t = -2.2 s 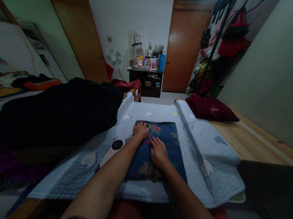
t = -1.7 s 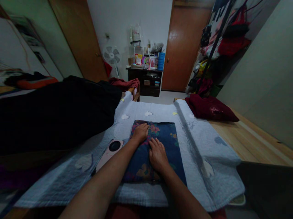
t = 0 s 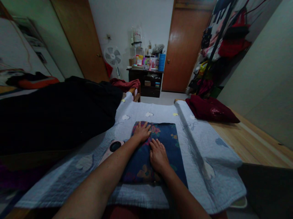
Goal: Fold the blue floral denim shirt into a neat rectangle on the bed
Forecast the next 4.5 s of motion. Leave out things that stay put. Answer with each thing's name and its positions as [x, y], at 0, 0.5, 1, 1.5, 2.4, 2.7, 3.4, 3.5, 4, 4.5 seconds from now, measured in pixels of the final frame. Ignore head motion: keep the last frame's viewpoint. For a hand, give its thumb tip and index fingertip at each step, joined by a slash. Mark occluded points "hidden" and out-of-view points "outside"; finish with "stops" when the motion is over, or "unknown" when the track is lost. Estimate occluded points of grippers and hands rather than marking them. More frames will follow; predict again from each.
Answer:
left hand: [151, 132]/[151, 126] [151, 131]/[151, 125] [151, 130]/[151, 123] [151, 128]/[149, 122] [148, 141]/[147, 132] [146, 148]/[148, 140] [146, 160]/[147, 150] [147, 160]/[147, 150] [146, 161]/[150, 159] [152, 164]/[156, 153]

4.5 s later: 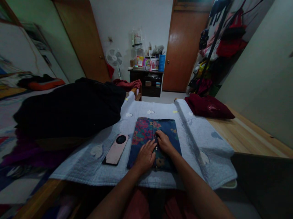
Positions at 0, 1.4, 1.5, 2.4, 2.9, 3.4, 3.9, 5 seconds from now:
left hand: [153, 153]/[157, 144] [153, 154]/[157, 144] [153, 154]/[157, 144] [160, 129]/[160, 126] [160, 127]/[159, 122] stops
right hand: [158, 138]/[154, 132] [160, 127]/[163, 122] [160, 126]/[163, 121] [165, 133]/[166, 127] [165, 133]/[166, 127] unknown

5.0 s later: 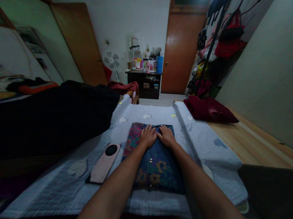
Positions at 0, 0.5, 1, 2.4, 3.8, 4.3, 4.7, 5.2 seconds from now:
left hand: [156, 134]/[155, 128] [156, 134]/[155, 128] [156, 134]/[155, 128] [156, 134]/[155, 127] [156, 134]/[154, 127] [159, 157]/[158, 146] [159, 160]/[158, 147] [159, 160]/[158, 147]
right hand: [157, 134]/[159, 128] [163, 131]/[166, 125] [166, 133]/[169, 126] [164, 154]/[168, 142] [163, 156]/[166, 146] [162, 156]/[166, 146] [164, 157]/[166, 147] [167, 164]/[168, 153]

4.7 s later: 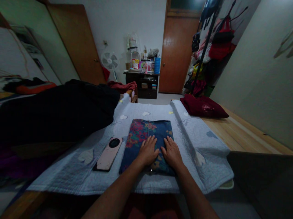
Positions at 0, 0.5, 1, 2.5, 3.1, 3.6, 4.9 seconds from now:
left hand: [158, 150]/[157, 139] [158, 149]/[157, 139] [157, 148]/[157, 140] [151, 159]/[149, 146] stops
right hand: [162, 147]/[164, 139] [165, 153]/[166, 144] [159, 152]/[158, 144] [161, 152]/[159, 144] [155, 152]/[152, 145] [155, 152]/[152, 145] [158, 154]/[160, 145]

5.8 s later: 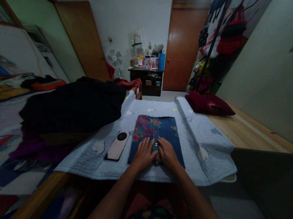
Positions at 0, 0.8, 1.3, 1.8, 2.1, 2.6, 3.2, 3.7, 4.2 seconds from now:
left hand: [157, 152]/[154, 140] [156, 151]/[153, 141] [152, 150]/[150, 141] [150, 147]/[147, 139] [156, 147]/[156, 138] stops
right hand: [160, 147]/[156, 140] [160, 147]/[157, 140] [160, 147]/[157, 140] [160, 147]/[157, 140] [160, 147]/[157, 140] [160, 147]/[159, 140] [165, 147]/[165, 141] [168, 148]/[167, 142] [168, 148]/[167, 143]

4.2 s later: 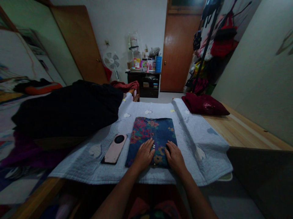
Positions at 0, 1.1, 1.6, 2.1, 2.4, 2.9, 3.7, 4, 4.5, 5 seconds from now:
right hand: [166, 149]/[165, 144] [160, 146]/[157, 140] unknown

